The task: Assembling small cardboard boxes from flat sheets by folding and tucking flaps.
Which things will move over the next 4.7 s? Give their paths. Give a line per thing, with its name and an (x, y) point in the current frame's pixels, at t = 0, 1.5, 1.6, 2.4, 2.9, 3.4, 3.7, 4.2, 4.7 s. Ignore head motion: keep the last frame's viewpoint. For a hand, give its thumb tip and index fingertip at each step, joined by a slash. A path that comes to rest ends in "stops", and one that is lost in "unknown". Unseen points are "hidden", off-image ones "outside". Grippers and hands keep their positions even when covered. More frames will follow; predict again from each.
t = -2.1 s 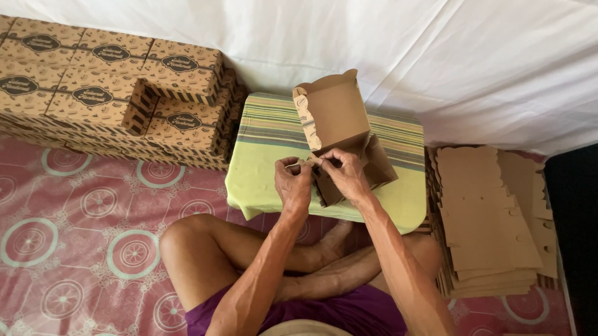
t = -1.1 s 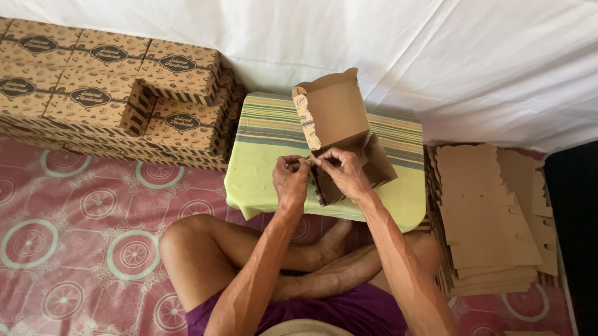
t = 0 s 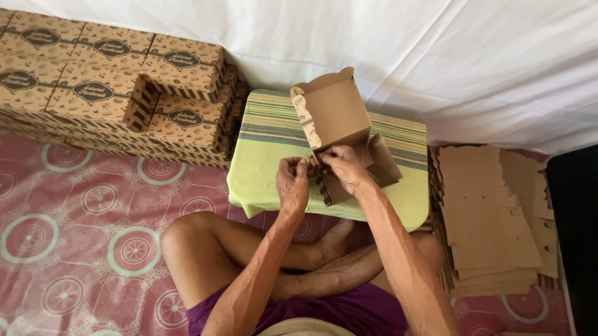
open brown cardboard box with scalloped lid: (345, 139) (314, 137) stops
left hand: (301, 160)/(302, 162) (277, 136)/(272, 141) (278, 135)/(272, 140) (332, 190)/(323, 195) (327, 190)/(317, 196) (325, 188)/(318, 197) (328, 188)/(321, 192) (324, 188)/(321, 191) (330, 189)/(326, 193)
right hand: (318, 156)/(318, 158) (347, 181)/(348, 183) (347, 180)/(347, 183) (340, 193)/(343, 188) (333, 197)/(338, 192) (332, 195)/(337, 192) (331, 192)/(335, 193) (332, 195)/(335, 199) (342, 191)/(338, 196)

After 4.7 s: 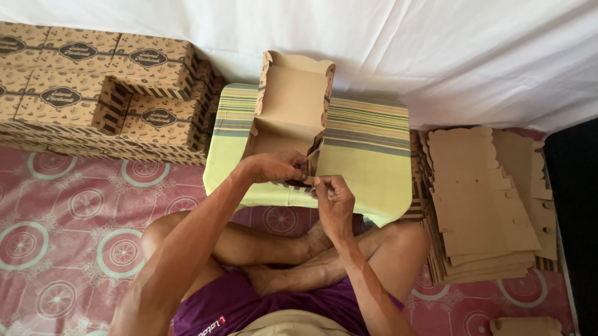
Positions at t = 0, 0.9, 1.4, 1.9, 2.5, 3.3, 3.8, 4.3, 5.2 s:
left hand: (308, 178)/(305, 181) (318, 134)/(311, 136) (315, 141)/(311, 145) (312, 145)/(308, 149) (312, 146)/(308, 149) (312, 139)/(309, 145) (308, 142)/(306, 147) (296, 141)/(293, 148) (259, 139)/(256, 145)
right hand: (317, 179)/(313, 184) (321, 148)/(323, 146) (323, 147)/(329, 144) (319, 146)/(329, 143) (318, 146)/(328, 142) (320, 146)/(328, 143) (328, 147)/(328, 147) (317, 146)/(324, 160) (327, 138)/(330, 148)

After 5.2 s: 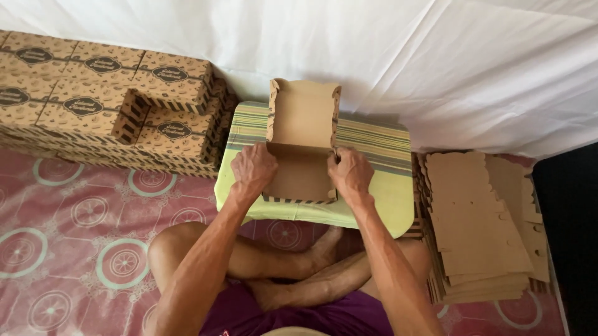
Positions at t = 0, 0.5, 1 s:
right hand: (333, 157)/(336, 166) (332, 157)/(337, 169) (327, 189)/(340, 198)

